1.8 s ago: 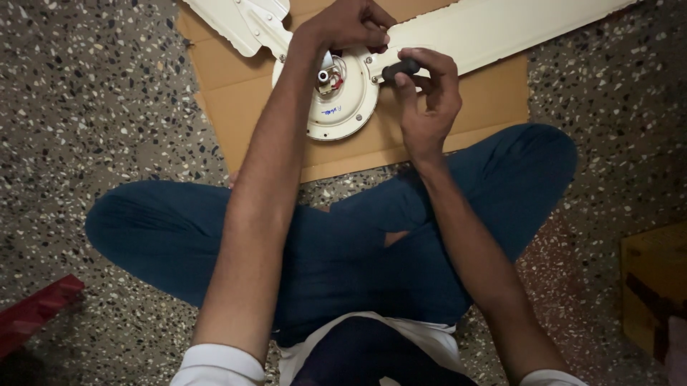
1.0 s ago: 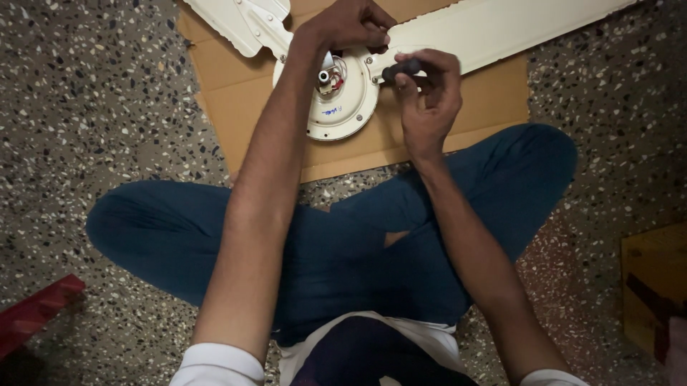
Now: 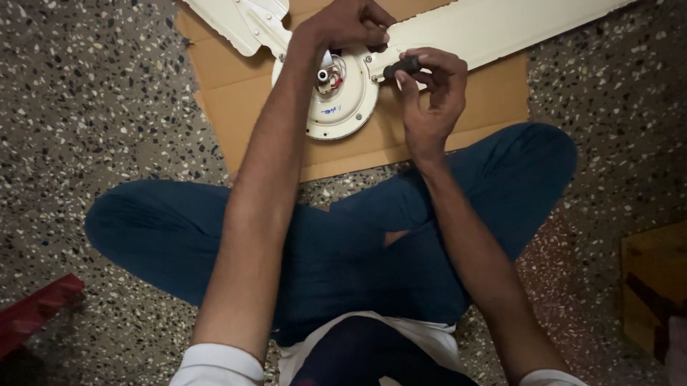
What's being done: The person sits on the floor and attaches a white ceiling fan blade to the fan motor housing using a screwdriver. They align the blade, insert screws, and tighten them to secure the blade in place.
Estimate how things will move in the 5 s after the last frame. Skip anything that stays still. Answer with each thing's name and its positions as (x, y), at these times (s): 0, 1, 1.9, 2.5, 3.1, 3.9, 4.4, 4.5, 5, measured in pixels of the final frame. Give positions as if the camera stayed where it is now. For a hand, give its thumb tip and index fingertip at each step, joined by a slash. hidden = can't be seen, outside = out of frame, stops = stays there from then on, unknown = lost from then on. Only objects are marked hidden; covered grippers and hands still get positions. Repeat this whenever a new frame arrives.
black-handled screwdriver: (400, 68) (398, 70) (399, 69) (398, 68) (394, 68) (410, 68) (410, 83) (400, 87) (393, 89)
right hand: (398, 73)/(423, 57) (394, 74)/(416, 59) (396, 72)/(413, 55) (392, 73)/(417, 49) (391, 75)/(405, 53) (421, 65)/(430, 43) (383, 81)/(395, 68) (376, 85)/(388, 75) (377, 83)/(380, 69)

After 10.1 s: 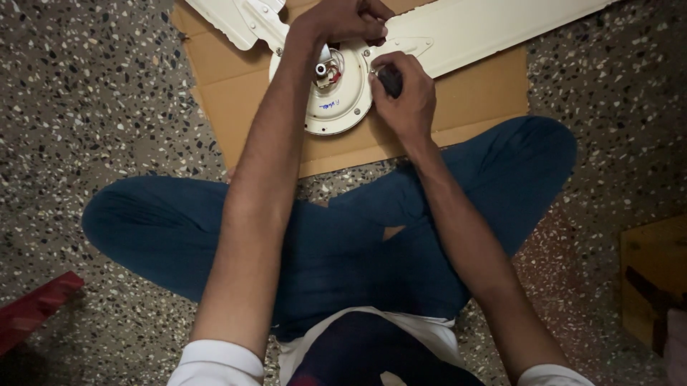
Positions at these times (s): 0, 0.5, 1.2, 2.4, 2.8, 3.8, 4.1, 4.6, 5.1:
black-handled screwdriver: (391, 80) (390, 80) (391, 81) (393, 80) (393, 77) (414, 72) (447, 55) outside (465, 21)
white ceiling fan motor with two blades: (326, 84) (326, 83) (327, 84) (328, 83) (328, 82) (328, 83) (330, 75) (331, 62) (328, 59)
small metal screw: (374, 71) (373, 71) (374, 73) (376, 72) (378, 68) (394, 57) outside outside outside
left hand: (382, 33)/(389, 20) (383, 32)/(388, 17) (383, 34)/(389, 20) (384, 34)/(391, 20) (384, 32)/(392, 19) (386, 31)/(394, 20) (386, 23)/(396, 15) (388, 10)/outside (385, 4)/(387, 0)
right hand: (372, 76)/(380, 62) (372, 77)/(379, 66) (372, 77)/(382, 66) (372, 75)/(386, 66) (373, 75)/(382, 59) (394, 62)/(399, 54) (425, 42)/(433, 35) outside (439, 23)/(459, 4)

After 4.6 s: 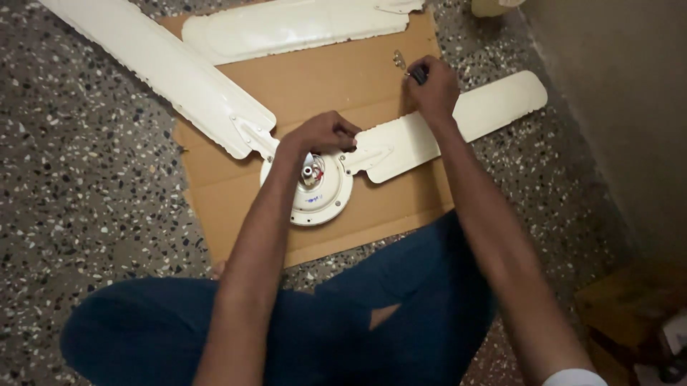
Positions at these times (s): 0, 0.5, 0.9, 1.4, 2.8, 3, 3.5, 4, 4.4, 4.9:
black-handled screwdriver: (419, 74) (406, 149) (418, 171) (427, 170) (397, 184) (382, 173) (375, 180) stops
white ceiling fan motor with two blades: (309, 181) (307, 180) (312, 187) (319, 187) (314, 206) stops
left hand: (350, 144)/(358, 134) (347, 141)/(349, 138) (347, 152)/(353, 149) (344, 162)/(331, 148) (337, 179)/(342, 169) (334, 178)/(343, 169) (331, 180)/(341, 173) (334, 182)/(343, 175) (336, 185)/(346, 179) (338, 186)/(347, 180)
right hand: (409, 76)/(415, 68) (388, 152)/(400, 139) (402, 167)/(432, 150) (410, 169)/(464, 150) (400, 180)/(420, 165) (376, 170)/(407, 157) (370, 179)/(399, 164) (372, 176)/(398, 160) (369, 176)/(397, 157) (374, 173)/(401, 160)

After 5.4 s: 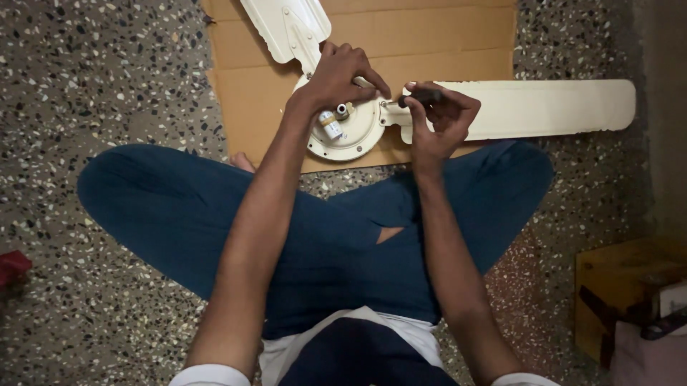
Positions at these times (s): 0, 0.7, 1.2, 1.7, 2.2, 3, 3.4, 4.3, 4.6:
black-handled screwdriver: (414, 99) (401, 100) (400, 101) (399, 101) (399, 102) (404, 102) (405, 102) (410, 97) (407, 96)
left hand: (375, 100)/(385, 94) (373, 98)/(383, 94) (374, 98)/(383, 94) (372, 99)/(384, 94) (373, 100)/(383, 95) (372, 91)/(379, 91) (365, 81)/(373, 79) (287, 116)/(297, 118) (286, 117)/(294, 119)
right hand: (408, 97)/(445, 89) (395, 100)/(417, 95) (393, 103)/(415, 95) (394, 102)/(413, 96) (398, 104)/(412, 96) (400, 104)/(420, 97) (400, 105)/(419, 97) (402, 99)/(428, 87) (403, 97)/(431, 87)

